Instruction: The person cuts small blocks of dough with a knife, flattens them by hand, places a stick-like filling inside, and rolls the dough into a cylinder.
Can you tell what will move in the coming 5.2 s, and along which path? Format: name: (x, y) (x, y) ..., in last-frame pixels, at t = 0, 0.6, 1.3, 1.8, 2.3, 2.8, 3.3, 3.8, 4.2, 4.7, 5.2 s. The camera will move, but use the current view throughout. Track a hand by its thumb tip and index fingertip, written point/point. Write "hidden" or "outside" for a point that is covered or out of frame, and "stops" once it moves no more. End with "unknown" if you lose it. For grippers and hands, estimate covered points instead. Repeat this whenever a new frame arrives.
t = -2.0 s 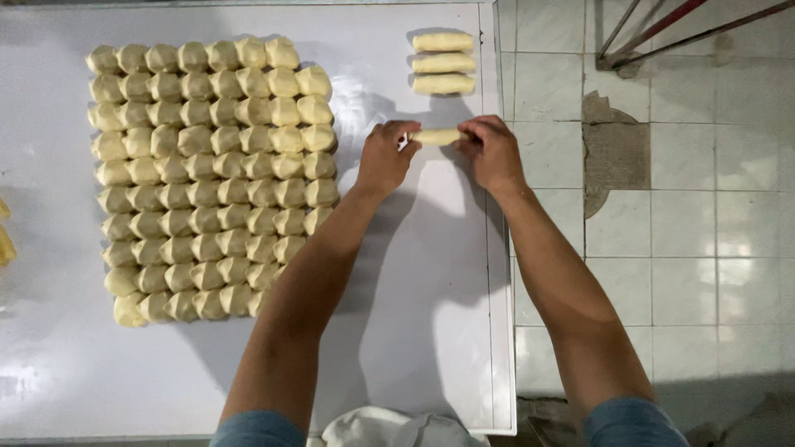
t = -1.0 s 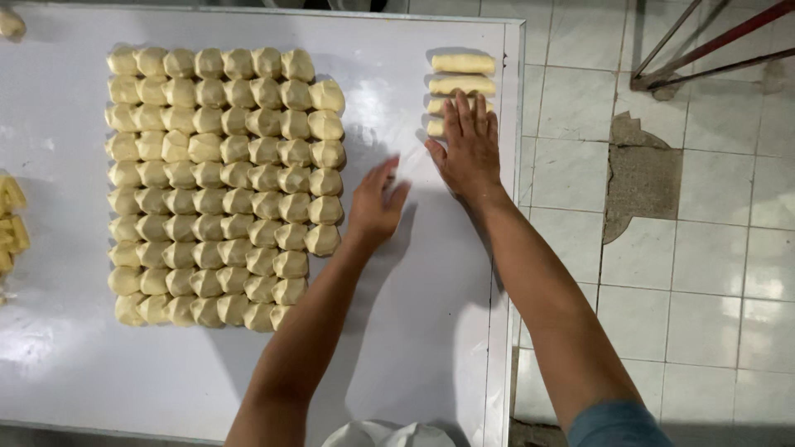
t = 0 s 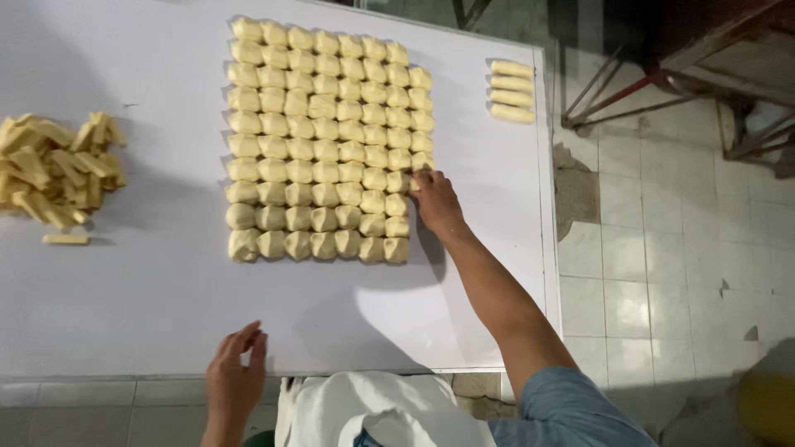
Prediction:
pale dough piece: (419, 184) (266, 283) (236, 297) (223, 297) (223, 324) (223, 324) (253, 324) (252, 318) (247, 313) (249, 318) (251, 321)
yellow filling stick: (66, 240) (66, 240) (66, 240) (66, 240) (66, 240) (46, 241) (209, 312) hidden hidden hidden hidden
left hand: (262, 337)/(258, 324) (269, 327)/(262, 308) (289, 325)/(268, 299) (273, 328)/(259, 312) (195, 292)/(194, 305) (86, 244)/(78, 250) (254, 302)/(237, 293) (258, 303)/(236, 299) (263, 310)/(246, 295) (263, 319)/(250, 305) (273, 322)/(252, 305)
right hand: (418, 195)/(419, 175) (258, 288)/(279, 265) (190, 277)/(185, 253) (271, 323)/(255, 310) (282, 342)/(274, 331) (287, 310)/(286, 298) (252, 284)/(249, 275) (263, 291)/(270, 278) (271, 301)/(265, 284) (280, 311)/(272, 292) (282, 305)/(263, 295)

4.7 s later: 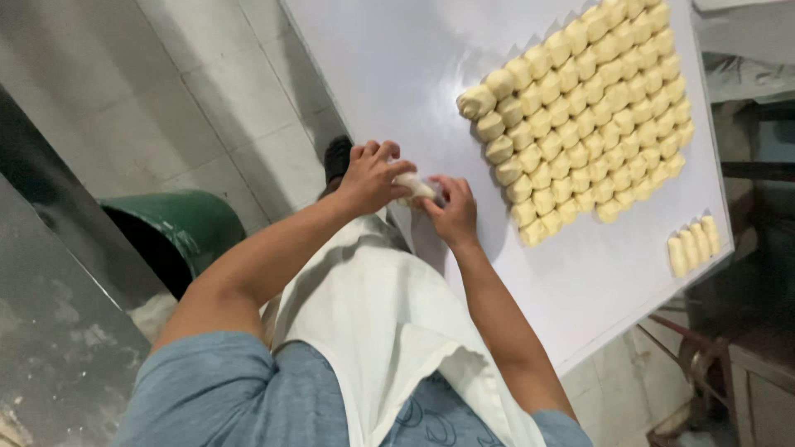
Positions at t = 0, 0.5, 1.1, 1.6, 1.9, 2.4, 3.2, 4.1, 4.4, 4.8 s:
pale dough piece: (416, 189) (416, 193) (422, 144) (412, 186) (393, 177) (399, 211) (621, 304) (634, 292) (689, 268) (689, 268)
left hand: (405, 194)/(411, 176) (406, 204)/(413, 178) (322, 241)/(299, 210) (320, 237)/(296, 207) (326, 216)/(325, 189) (369, 214)/(376, 188) (579, 276)/(591, 268) (579, 273)/(589, 265) (513, 193)/(510, 188) outside
right hand: (419, 204)/(429, 186) (427, 203)/(429, 183) (401, 120)/(439, 82) (374, 197)/(400, 157) (353, 181)/(386, 137) (407, 216)/(408, 198) (590, 301)/(600, 293) (590, 286)/(621, 283) (599, 303)/(633, 314) (515, 243)/(531, 238)

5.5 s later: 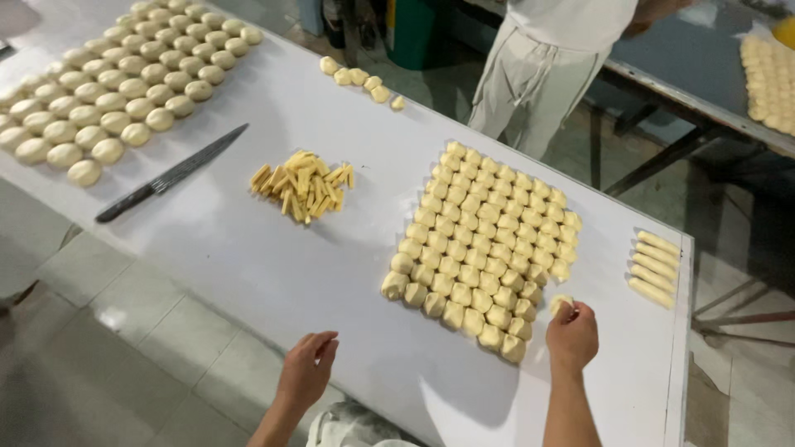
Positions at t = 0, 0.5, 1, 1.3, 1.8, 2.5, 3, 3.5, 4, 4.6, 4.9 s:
pale dough piece: (562, 307) (361, 342) (356, 346) (361, 375) (358, 339) (357, 350) (354, 355) (361, 361) (366, 355) (367, 357) (368, 362)
yellow filling stick: hidden hidden hidden hidden hidden (286, 199) (352, 335) hidden hidden hidden hidden
left hand: (335, 339)/(335, 330) (349, 381)/(351, 361) (375, 386)/(370, 356) (377, 415)/(370, 388) (366, 396)/(363, 370) (307, 216)/(295, 209) (343, 338)/(337, 333) (355, 353)/(345, 352) (358, 364)/(351, 344) (363, 374)/(355, 353) (365, 374)/(355, 359)
right hand: (562, 300)/(567, 301) (362, 333)/(379, 323) (328, 309)/(335, 274) (328, 338)/(326, 316) (371, 389)/(366, 370) (397, 388)/(394, 383) (379, 350)/(381, 339) (365, 350)/(373, 343) (369, 365)/(372, 344) (373, 372)/(368, 353) (372, 371)/(366, 354)

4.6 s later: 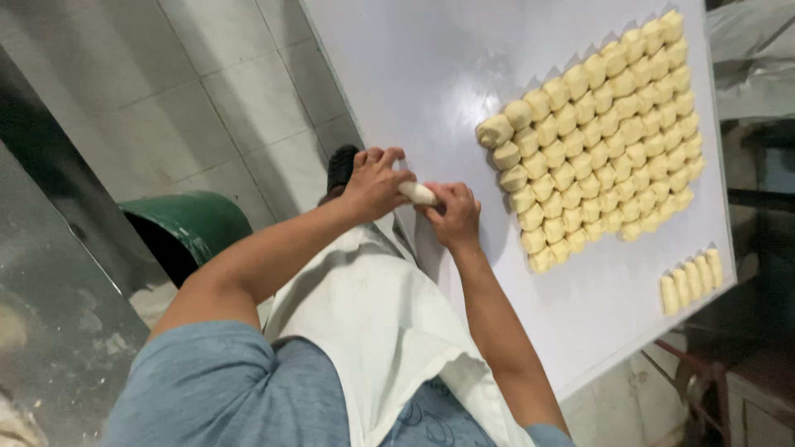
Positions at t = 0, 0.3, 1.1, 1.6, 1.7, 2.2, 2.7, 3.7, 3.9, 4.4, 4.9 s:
pale dough piece: (668, 296) (668, 296) (668, 296) (668, 296) (668, 296) (668, 296) (668, 296) (626, 321) (636, 329) (647, 336) (647, 336)
pale dough piece: (419, 192) (417, 197) (439, 136) (418, 179) (422, 157) (378, 203) (449, 244) (623, 319) (634, 328) (647, 336) (647, 336)
pale dough ball: (630, 231) (630, 231) (630, 231) (630, 231) (630, 231) (630, 231) (630, 231) (630, 231) (630, 231) (602, 243) (423, 170)
left hand: (410, 204)/(413, 182) (412, 205)/(412, 187) (334, 222)/(325, 196) (339, 217)/(329, 191) (338, 217)/(332, 191) (355, 217)/(362, 187) (428, 241)/(442, 223) (600, 300)/(609, 295) (608, 309)/(622, 302) (481, 350)/(485, 343) (355, 199)/(361, 191)
right hand: (420, 209)/(427, 190) (421, 207)/(427, 189) (427, 102)/(466, 71) (382, 179)/(414, 145) (382, 140)/(422, 110) (390, 225)/(400, 191) (453, 267)/(466, 253) (606, 325)/(619, 323) (613, 333)/(633, 330) (591, 259)/(606, 245) (435, 172)/(439, 178)

